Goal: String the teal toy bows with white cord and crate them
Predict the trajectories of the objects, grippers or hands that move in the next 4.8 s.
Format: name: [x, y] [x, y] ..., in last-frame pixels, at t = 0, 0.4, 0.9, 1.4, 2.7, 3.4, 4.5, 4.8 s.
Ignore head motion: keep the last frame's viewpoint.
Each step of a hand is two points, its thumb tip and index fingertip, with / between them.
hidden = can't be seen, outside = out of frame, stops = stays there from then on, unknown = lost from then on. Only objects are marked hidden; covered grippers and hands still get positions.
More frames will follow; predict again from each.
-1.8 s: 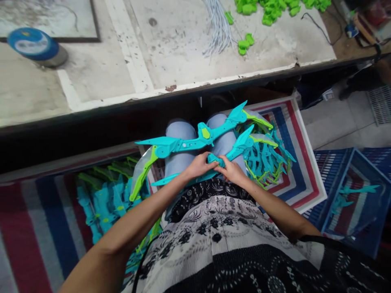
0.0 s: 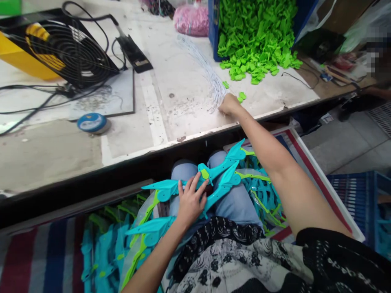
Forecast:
teal and green toy bow: [200, 208] [204, 206] [200, 208] [197, 211] [198, 209] [203, 205] [223, 219] [219, 219]
white cord: hidden hidden [222, 109] [268, 146] [267, 179] [243, 203] [209, 268] [200, 246]
left hand: [204, 192]/[209, 181] [205, 191]/[210, 180] [201, 192]/[208, 181] [250, 200]/[252, 198] [272, 186]/[269, 186] [216, 218]/[211, 226] [126, 283]/[130, 283] [114, 242]/[118, 239]
right hand: [223, 111]/[224, 110] [217, 107]/[217, 107] [222, 112]/[225, 113] [280, 179]/[281, 180] [273, 185]/[270, 188] [270, 183]/[266, 179] [215, 226]/[199, 214] [214, 227]/[200, 216]

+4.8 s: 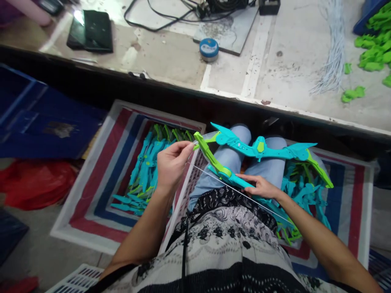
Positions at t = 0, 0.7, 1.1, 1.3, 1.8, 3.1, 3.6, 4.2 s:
teal and green toy bow: [252, 189] [252, 189] [252, 189] [251, 191] [245, 195] [227, 191] [234, 187] [237, 186]
white cord: [241, 193] [242, 192] [243, 191] [242, 193] [237, 205] [234, 197] [239, 192] [244, 191]
left hand: [193, 146]/[192, 146] [196, 142]/[197, 144] [201, 140]/[194, 133] [199, 141]/[195, 135] [187, 153]/[185, 146] [186, 139]/[189, 137] [195, 135]/[192, 136] [195, 131]/[193, 134]
right hand: [244, 191]/[233, 175] [243, 190]/[233, 175] [242, 190]/[232, 176] [241, 190]/[233, 176] [186, 147]/[189, 149] [197, 143]/[197, 148] [194, 133]/[190, 136] [196, 134]/[189, 135]

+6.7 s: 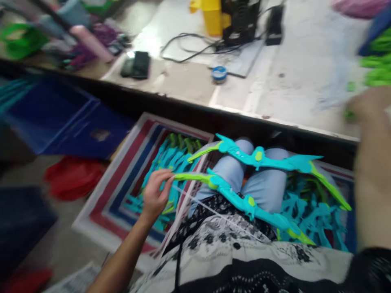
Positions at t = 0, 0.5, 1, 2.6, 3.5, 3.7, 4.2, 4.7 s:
teal and green toy bow: [250, 207] [253, 202] [255, 198] stops
teal and green toy bow: [258, 158] [258, 158] [258, 158] [239, 136] [262, 164] [262, 169] [267, 168] [267, 161]
white cord: [220, 215] [233, 218] [247, 221] stops
white cord: hidden [364, 113] [376, 176] [316, 164] [269, 165] [270, 178] [304, 194] [261, 169]

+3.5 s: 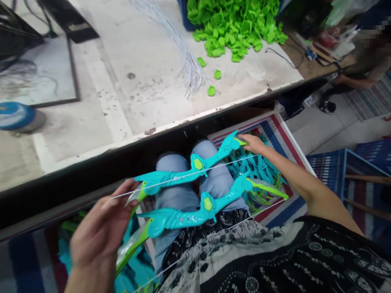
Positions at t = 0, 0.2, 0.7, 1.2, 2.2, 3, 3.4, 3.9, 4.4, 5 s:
teal and green toy bow: [198, 165] [202, 168] [200, 169] [190, 169] [191, 170] [193, 189] [187, 197] [178, 195] [200, 177] [185, 193]
white cord: [192, 173] [197, 189] [222, 188] [178, 195] [171, 198] [188, 213] [178, 225] [151, 220] [196, 211] [167, 219]
left hand: [123, 195]/[126, 199] [127, 206]/[127, 218] [188, 205]/[188, 206] [54, 228]/[63, 222] [46, 215]/[63, 207] [67, 224]/[64, 220] [74, 233]/[68, 228] [74, 229]/[84, 222] [60, 232]/[58, 238] [42, 244]/[66, 232]
right hand: [242, 146]/[236, 136] [248, 154]/[241, 144] [176, 188]/[168, 178] [179, 180]/[168, 171] [180, 178]/[170, 169] [179, 186]/[170, 175] [65, 231]/[60, 231] [49, 165]/[62, 169] [80, 230]/[82, 230] [66, 231]/[47, 239]

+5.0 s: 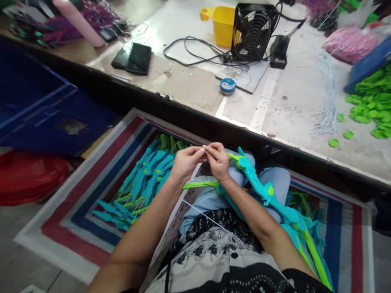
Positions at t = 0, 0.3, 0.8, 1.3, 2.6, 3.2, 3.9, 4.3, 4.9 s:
teal and green toy bow: [257, 218] [257, 218] [257, 218] [257, 218] [257, 218] [257, 218] [255, 207] [248, 220] [253, 215]
teal and green toy bow: [269, 194] [269, 194] [270, 195] [271, 196] [272, 197] [272, 198] [268, 182] [257, 188] [259, 190]
white cord: [217, 223] [217, 223] [217, 223] [217, 223] [217, 223] [217, 223] [254, 219] [248, 192] [259, 185]
white cord: [239, 196] [231, 188] [217, 175] [229, 192] [235, 197] [239, 202] [265, 162] [259, 164] [262, 164]
left hand: [208, 149]/[205, 150] [202, 150]/[200, 152] [211, 156]/[209, 156] [209, 158]/[211, 157] [209, 163]/[206, 168] [190, 163]/[192, 161] [247, 201]/[249, 196] [235, 219]/[236, 206] [264, 184]/[253, 183]
right hand: [207, 150]/[200, 147] [204, 152]/[199, 151] [209, 153]/[207, 155] [209, 156]/[206, 157] [207, 162]/[205, 164] [229, 170]/[227, 164] [263, 188]/[259, 182] [248, 167]/[249, 165] [267, 192]/[263, 191]

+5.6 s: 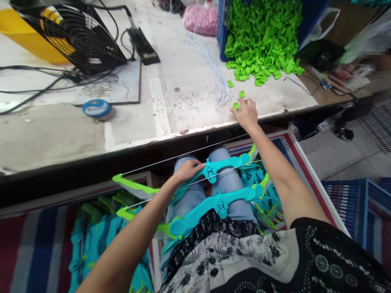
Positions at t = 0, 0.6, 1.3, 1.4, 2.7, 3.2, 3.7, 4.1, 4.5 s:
white cord: [186, 154] [195, 152] stops
small green plastic cap: [236, 106] [216, 163] [215, 171] stops
small green plastic cap: [242, 94] [242, 94] [242, 94] [242, 94] [242, 94] [236, 168] [223, 205] [223, 208] hidden
left hand: [208, 164]/[203, 170] [212, 166]/[208, 169] [216, 167]/[212, 170] [216, 170]/[211, 170] [205, 160]/[202, 158] [219, 203]/[220, 196] [224, 198]/[223, 199] [226, 204]/[219, 202] [226, 204]/[218, 203]
right hand: [233, 105]/[235, 105] [217, 164]/[215, 160] [214, 171]/[213, 167] [214, 172]/[214, 167] [242, 91]/[243, 96] [234, 169]/[232, 163] [223, 204]/[220, 200] [223, 209]/[228, 197] [220, 207]/[225, 190]

